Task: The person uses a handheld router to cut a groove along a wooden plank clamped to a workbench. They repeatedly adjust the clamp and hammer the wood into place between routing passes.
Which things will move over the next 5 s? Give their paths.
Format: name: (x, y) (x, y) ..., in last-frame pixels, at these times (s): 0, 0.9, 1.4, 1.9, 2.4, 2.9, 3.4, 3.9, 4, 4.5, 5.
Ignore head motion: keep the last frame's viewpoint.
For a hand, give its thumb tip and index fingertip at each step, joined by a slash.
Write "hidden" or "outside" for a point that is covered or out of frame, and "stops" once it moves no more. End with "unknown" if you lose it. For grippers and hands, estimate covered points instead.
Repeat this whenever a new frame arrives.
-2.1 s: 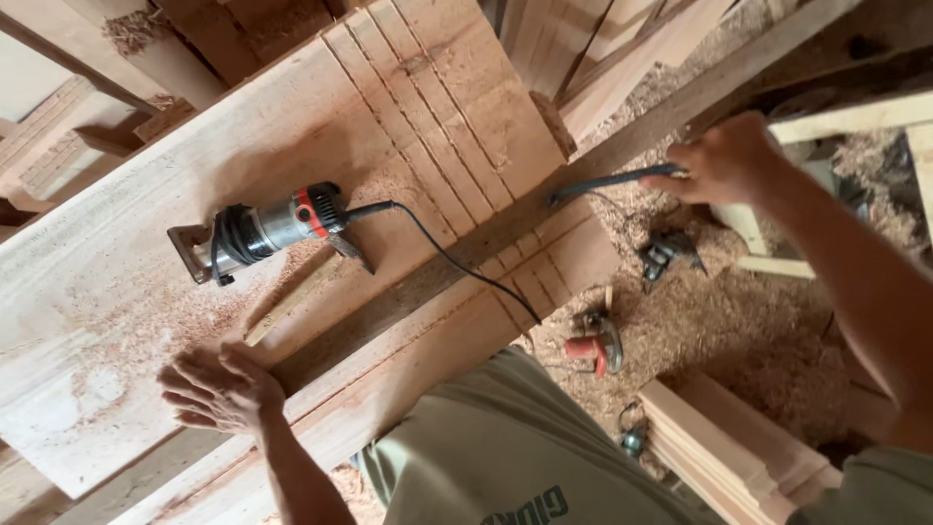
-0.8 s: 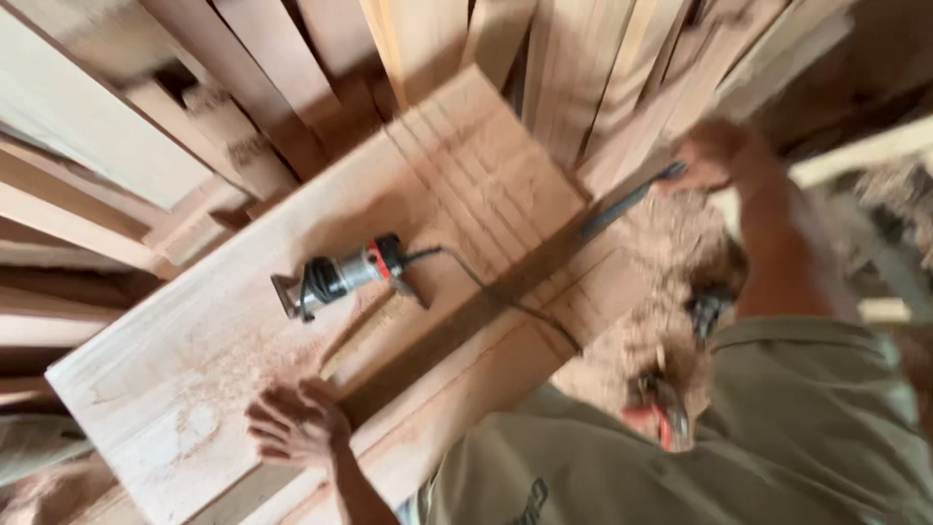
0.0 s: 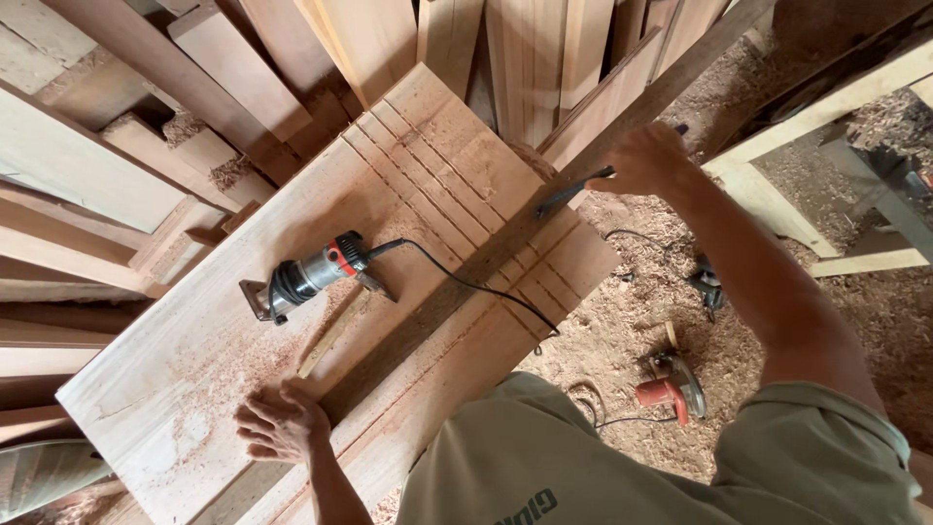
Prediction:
blue steel crowbar: (601, 174) (581, 165) (449, 219) (460, 234) stops
long dark wooden guide strip: (434, 308) (434, 308) (453, 352) (448, 361) (451, 353) (445, 351) (421, 370) (418, 384) (426, 382) (440, 352) (456, 312)
left hand: (280, 384)/(241, 398) (275, 399)/(238, 410) (353, 475)/(307, 459) (349, 492)/(309, 477) (360, 482)/(317, 466) (355, 482)/(313, 466) (338, 491)/(299, 474) (329, 511)/(331, 483) (339, 508)/(334, 479) (351, 483)/(328, 463) (365, 482)/(347, 449)
right hand: (593, 192)/(624, 173) (564, 187)/(586, 186) (488, 247)/(480, 237) (530, 315)/(513, 283) (533, 303)/(516, 276) (529, 297)/(513, 271) (514, 309)/(499, 283) (504, 327)/(487, 301) (504, 333)/(490, 305) (519, 326)/(507, 301) (516, 319)/(499, 291)

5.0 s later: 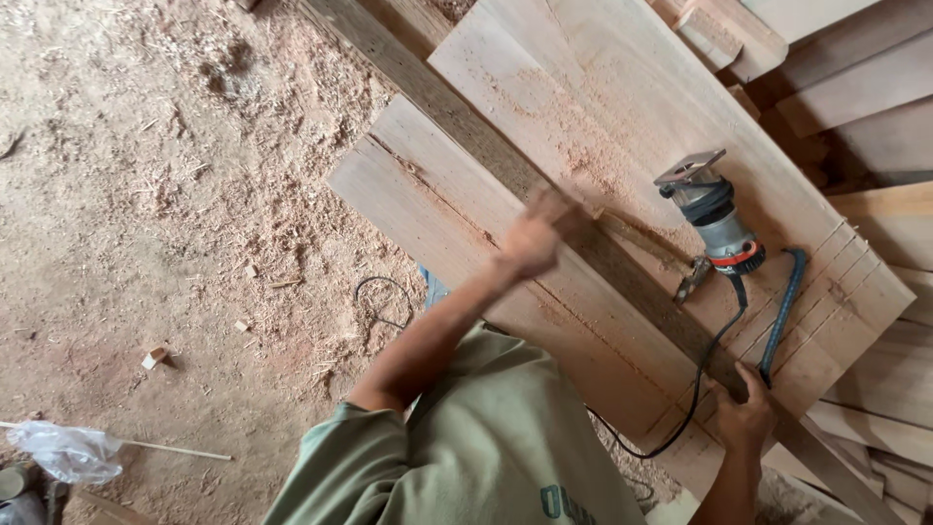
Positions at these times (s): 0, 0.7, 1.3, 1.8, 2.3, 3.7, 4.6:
wooden-handled hammer: (652, 245) (652, 245) (652, 245) (652, 245) (652, 245) (628, 286) (493, 170)
long dark wooden guide strip: (627, 277) (580, 252) (581, 257) (577, 263) (579, 256) (584, 244) (585, 254)
left hand: (541, 230)/(574, 208) (417, 102)/(438, 84) (418, 107)/(441, 87) (408, 108)/(441, 81) (418, 104)/(437, 85) (443, 103)/(461, 66) (438, 110)/(459, 76)
right hand: (710, 378)/(738, 360) (706, 387)/(732, 365) (704, 385)/(732, 364) (702, 386)/(729, 365) (701, 382)/(728, 361) (651, 263)/(631, 269) (481, 168)/(512, 146)

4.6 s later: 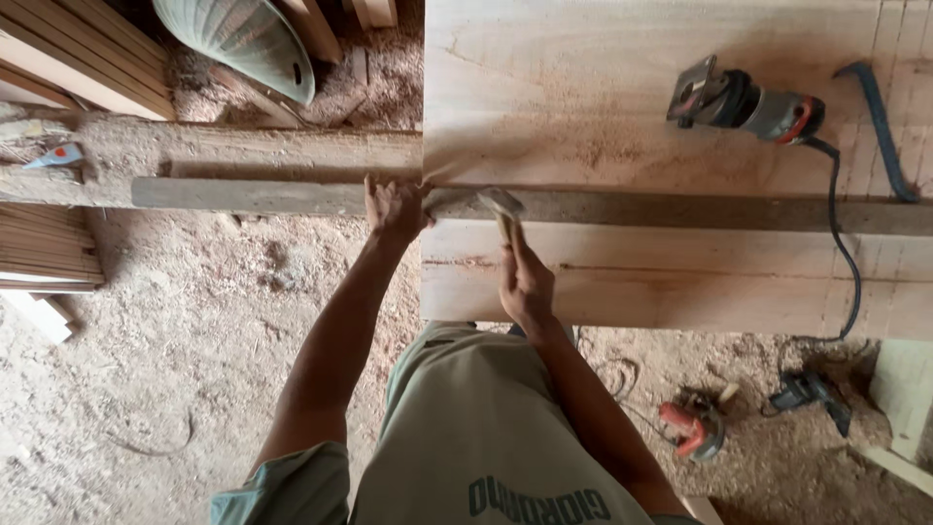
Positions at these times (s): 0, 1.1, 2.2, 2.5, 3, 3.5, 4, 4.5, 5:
wooden-handled hammer: (513, 241) (519, 235) (614, 290) (702, 320) (881, 377) outside outside outside outside
long dark wooden guide strip: (627, 209) (622, 192) (623, 195) (623, 195) (641, 189) (652, 192) (680, 195) (708, 198) (734, 201)
left hand: (435, 220)/(430, 183) (424, 201)/(432, 171) (456, 187)/(452, 167) (675, 246)/(677, 240) outside outside outside outside outside
right hand: (504, 249)/(515, 220) (512, 256)/(531, 226) (610, 305)/(626, 288) (700, 333)/(710, 324) (877, 385)/(882, 382) outside outside outside outside

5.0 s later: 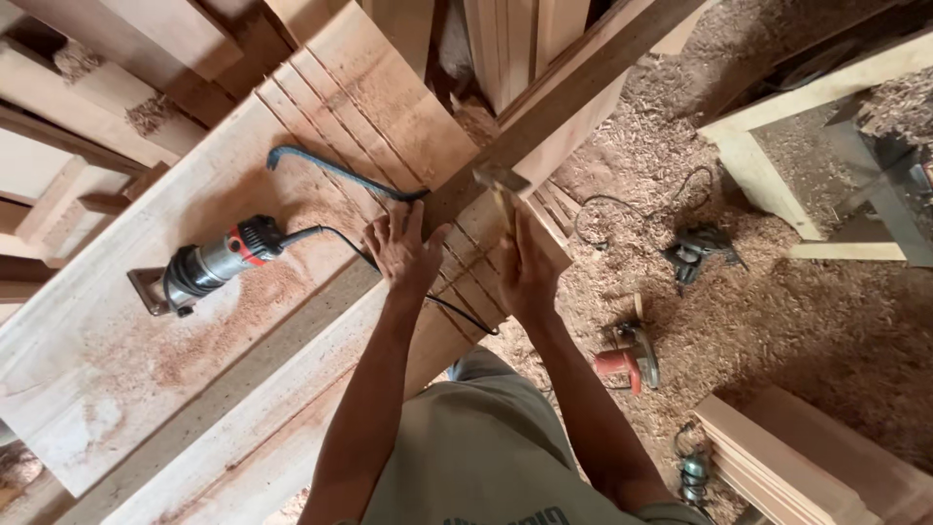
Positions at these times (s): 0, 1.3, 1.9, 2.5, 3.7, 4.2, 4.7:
silver and black handheld router: (216, 262) (216, 262) (216, 262) (216, 262) (217, 307) (354, 460) outside
wooden-handled hammer: (509, 213) (236, 401) (16, 479) (75, 441) stops
long dark wooden guide strip: (335, 298) (157, 472) stops
left hand: (446, 229)/(416, 204) (264, 420)/(208, 403) (253, 416)/(213, 391) (232, 426)/(201, 397) (246, 404)/(209, 382) (227, 449)/(219, 432) outside
right hand: (500, 239)/(509, 205) (331, 376)/(348, 362) (173, 432)/(175, 409) (191, 343)/(206, 335) (194, 306)/(193, 297) (354, 495)/(321, 447) outside

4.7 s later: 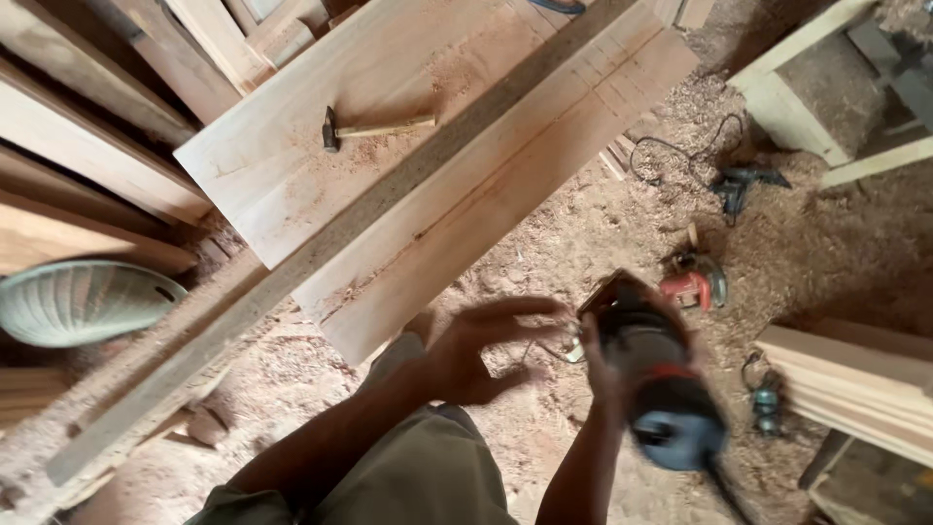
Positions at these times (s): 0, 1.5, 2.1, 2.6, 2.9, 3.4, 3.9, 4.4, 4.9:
silver and black handheld router: (652, 373) (397, 364) (391, 364) (395, 362) (399, 363) (403, 355) (409, 344) (419, 331) (426, 319)
left hand: (534, 379)/(549, 337) (364, 348)/(390, 300) (373, 344)/(405, 282) (373, 338)/(408, 281) (376, 332)/(407, 283) (380, 322)/(402, 287) (387, 320)/(392, 292) (384, 310)/(393, 296) (392, 302)/(416, 266)
right hand: (647, 342)/(681, 306) (371, 340)/(422, 336) (362, 340)/(416, 336) (369, 333)/(419, 331) (371, 333)/(416, 323) (373, 329)/(416, 314) (381, 320)/(422, 306) (383, 327)/(426, 310) (392, 319)/(433, 304)

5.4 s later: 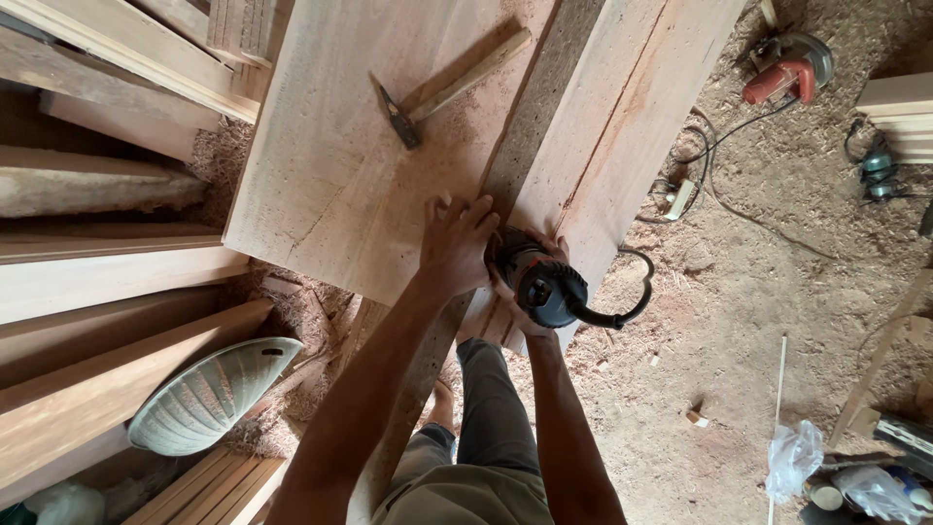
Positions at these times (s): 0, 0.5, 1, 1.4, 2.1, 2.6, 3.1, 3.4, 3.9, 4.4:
silver and black handheld router: (536, 277) (546, 259) (556, 235) (566, 226) (580, 193) (590, 172) (597, 159) (609, 148) (615, 116) (621, 111)
left hand: (484, 270)/(494, 218) (489, 252)/(488, 238) (498, 242)/(507, 192) (510, 229)/(506, 203) (517, 195)/(516, 170) (518, 183)/(517, 164) (525, 180)/(533, 101) (534, 175)/(536, 128) (542, 138)/(539, 115) (544, 146)/(544, 76)
right hand: (491, 286)/(529, 250) (498, 255)/(537, 219) (503, 237)/(545, 200) (518, 227)/(553, 188) (552, 197)/(560, 157) (573, 180)/(560, 140) (557, 162)/(575, 129) (584, 155)/(565, 126) (568, 123)/(582, 99) (592, 125)/(595, 84)

